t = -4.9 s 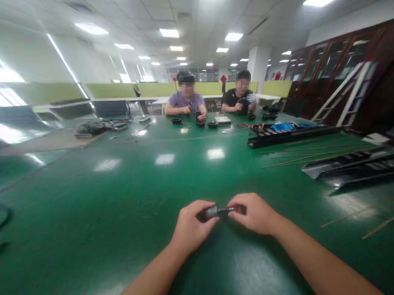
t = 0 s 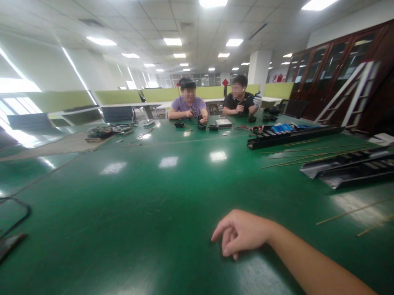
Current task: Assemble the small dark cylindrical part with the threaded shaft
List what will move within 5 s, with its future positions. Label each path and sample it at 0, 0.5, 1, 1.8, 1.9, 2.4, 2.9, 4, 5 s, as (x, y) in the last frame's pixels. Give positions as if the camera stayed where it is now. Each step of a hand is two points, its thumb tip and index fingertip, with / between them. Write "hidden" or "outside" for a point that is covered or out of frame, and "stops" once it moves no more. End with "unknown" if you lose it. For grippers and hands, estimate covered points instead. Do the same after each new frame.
right hand: (226, 262)/(211, 246) (226, 261)/(211, 247) (221, 232)/(214, 219) (230, 220)/(217, 200) (230, 221)/(217, 205) (226, 223)/(218, 211) (223, 223)/(219, 219) (224, 222)/(224, 221) (222, 217)/(224, 218)

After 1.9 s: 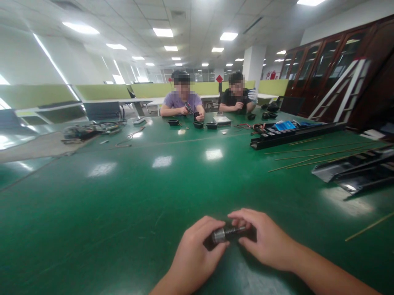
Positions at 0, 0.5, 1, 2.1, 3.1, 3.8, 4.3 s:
left hand: (223, 242)/(228, 231) (224, 240)/(226, 230) (227, 242)/(231, 235) (227, 242)/(230, 232) (226, 239)/(227, 228) (226, 237)/(226, 222) (227, 236)/(223, 222)
right hand: (245, 240)/(228, 221) (241, 244)/(229, 228) (237, 245)/(232, 241) (239, 244)/(239, 242) (236, 238)/(239, 238) (238, 232)/(239, 232) (239, 230)/(240, 230)

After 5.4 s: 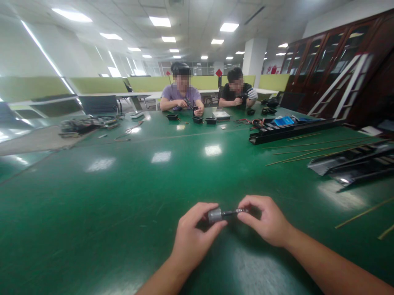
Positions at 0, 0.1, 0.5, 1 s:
metal cylindrical part with dark threaded shaft: (219, 215) (219, 214) (217, 211) (209, 205)
left hand: (223, 221)/(219, 208) (222, 221)/(219, 209) (220, 219)/(218, 207) (214, 210)/(208, 200)
right hand: (238, 214)/(240, 216) (238, 214)/(240, 216) (238, 212)/(241, 215) (248, 200)/(250, 217)

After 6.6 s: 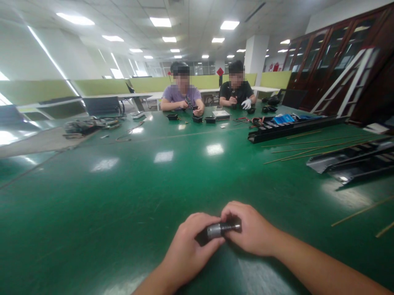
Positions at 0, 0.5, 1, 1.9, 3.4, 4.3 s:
left hand: (221, 238)/(222, 224) (221, 238)/(222, 226) (219, 235)/(220, 222) (219, 234)/(220, 221) (217, 232)/(218, 218) (218, 231)/(218, 217)

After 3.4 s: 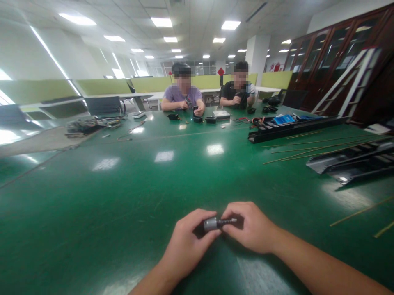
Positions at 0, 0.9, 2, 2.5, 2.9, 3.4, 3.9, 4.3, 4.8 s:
metal cylindrical part with dark threaded shaft: (215, 223) (214, 223) (214, 222) (213, 221) (211, 219) (211, 220) (210, 218) stops
left hand: (217, 230)/(217, 217) (217, 230)/(217, 216) (216, 230)/(217, 216) (214, 229)/(215, 215) (214, 227)/(214, 214) (213, 226)/(213, 213) (212, 225)/(212, 212) stops
right hand: (228, 228)/(224, 227) (227, 228)/(225, 225) (227, 228)/(226, 225) (227, 226)/(227, 224) (228, 225)/(228, 224) (228, 224)/(229, 222) stops

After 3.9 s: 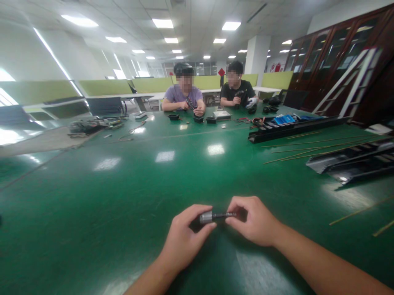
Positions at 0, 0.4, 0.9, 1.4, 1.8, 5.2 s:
right hand: (229, 222)/(230, 221) (229, 220)/(231, 220) (230, 219)/(231, 219) (230, 219)/(231, 218) (229, 218)/(232, 219) (221, 280)/(211, 261)

